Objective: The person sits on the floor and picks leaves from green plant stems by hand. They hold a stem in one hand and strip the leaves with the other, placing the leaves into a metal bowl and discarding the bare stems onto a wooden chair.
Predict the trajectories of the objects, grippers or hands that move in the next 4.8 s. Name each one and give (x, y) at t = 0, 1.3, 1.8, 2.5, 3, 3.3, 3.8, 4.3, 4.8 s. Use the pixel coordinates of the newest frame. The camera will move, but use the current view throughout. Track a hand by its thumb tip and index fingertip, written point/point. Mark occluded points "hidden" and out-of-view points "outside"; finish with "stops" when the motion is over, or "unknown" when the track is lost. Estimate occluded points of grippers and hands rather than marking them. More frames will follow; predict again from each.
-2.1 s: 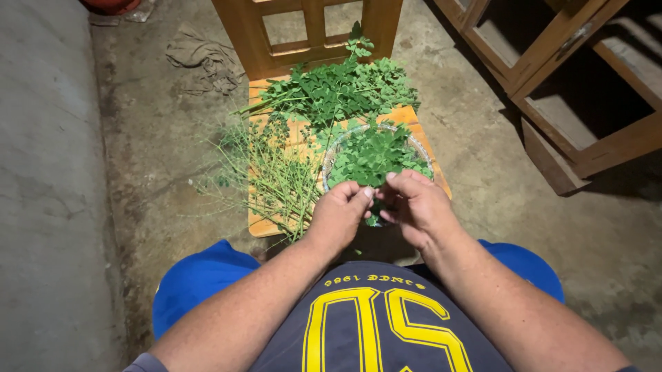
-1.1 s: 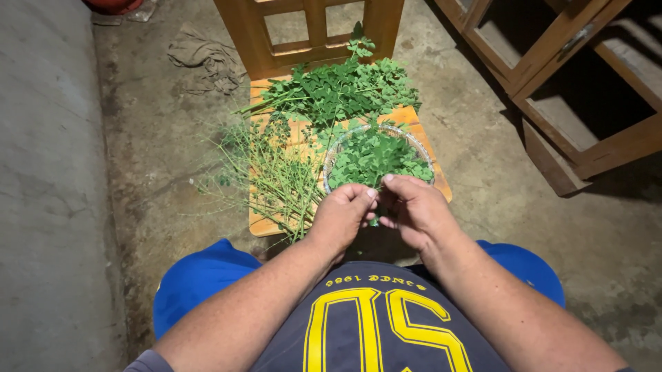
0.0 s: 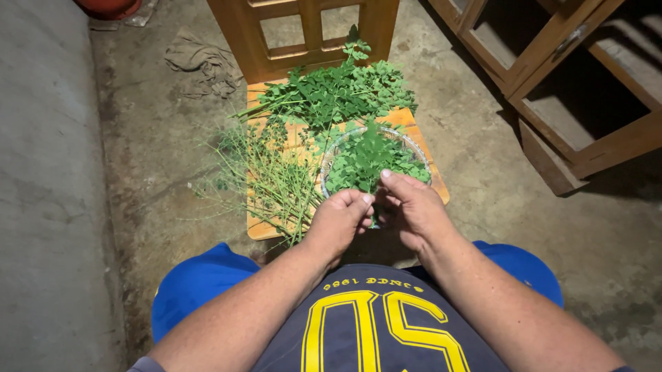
leafy green moringa sprig: (370, 174) (378, 185) (377, 181) (369, 176) stops
left hand: (371, 198)/(372, 208) (372, 203)/(374, 208) (373, 202)/(375, 208) (371, 199)/(373, 203) (368, 194)/(370, 197) stops
right hand: (387, 175)/(387, 184) (400, 170)/(401, 178) (390, 176)/(393, 185) (376, 187)/(385, 195) (383, 184)/(388, 193) (394, 174)/(397, 181) (379, 187)/(380, 193) (386, 179)/(384, 180) (381, 182)/(378, 177)

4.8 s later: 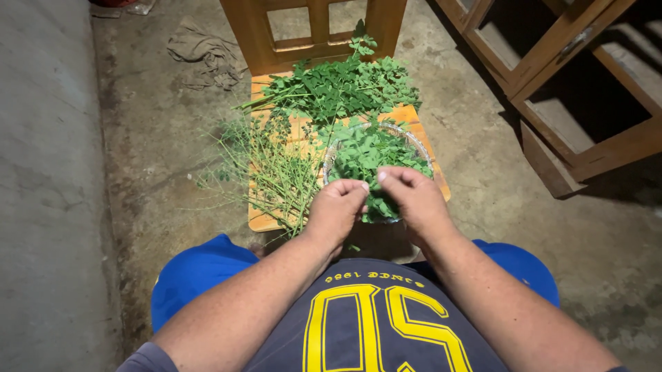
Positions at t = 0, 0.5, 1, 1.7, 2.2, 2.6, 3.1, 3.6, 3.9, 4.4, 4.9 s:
leafy green moringa sprig: (369, 168) (372, 170) (373, 168) (372, 171) (378, 177) (377, 175) (380, 178) stops
right hand: (383, 177)/(380, 172) (389, 175)/(384, 173) (381, 181)/(380, 184) (389, 176)/(383, 182) (384, 180)/(393, 188) (397, 174)/(390, 166) (391, 173)/(394, 186) (396, 173)/(387, 179) (384, 180)/(384, 178) (395, 168)/(398, 176) (394, 166)/(400, 175)

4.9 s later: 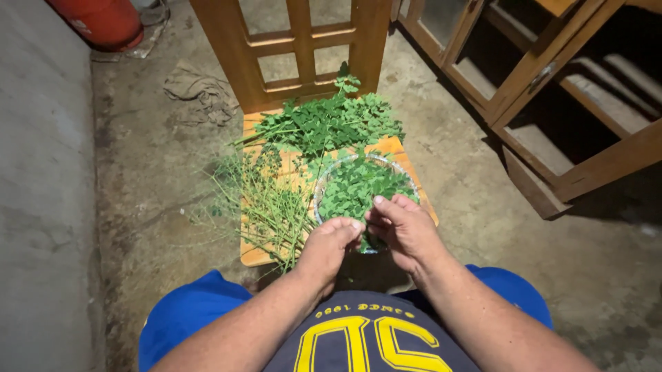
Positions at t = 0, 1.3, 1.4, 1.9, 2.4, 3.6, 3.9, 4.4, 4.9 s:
leafy green moringa sprig: (368, 215) (368, 217) (369, 217) (369, 220) (369, 218) (369, 223) (366, 220) (361, 220) (288, 185)
left hand: (357, 228)/(361, 232) (361, 223)/(364, 229) (361, 224)/(364, 229) (364, 228)/(365, 232) (362, 226)/(364, 231) (363, 232)/(361, 236) (360, 227)/(360, 231) (362, 232)/(361, 236) (292, 190)/(290, 187)
right hand: (379, 200)/(385, 208) (380, 201)/(377, 205) (384, 202)/(381, 202) (383, 195)/(384, 200) (398, 192)/(389, 201) (387, 198)/(389, 201) (390, 197)/(376, 203) (364, 220)/(369, 221) (375, 213)/(376, 193)

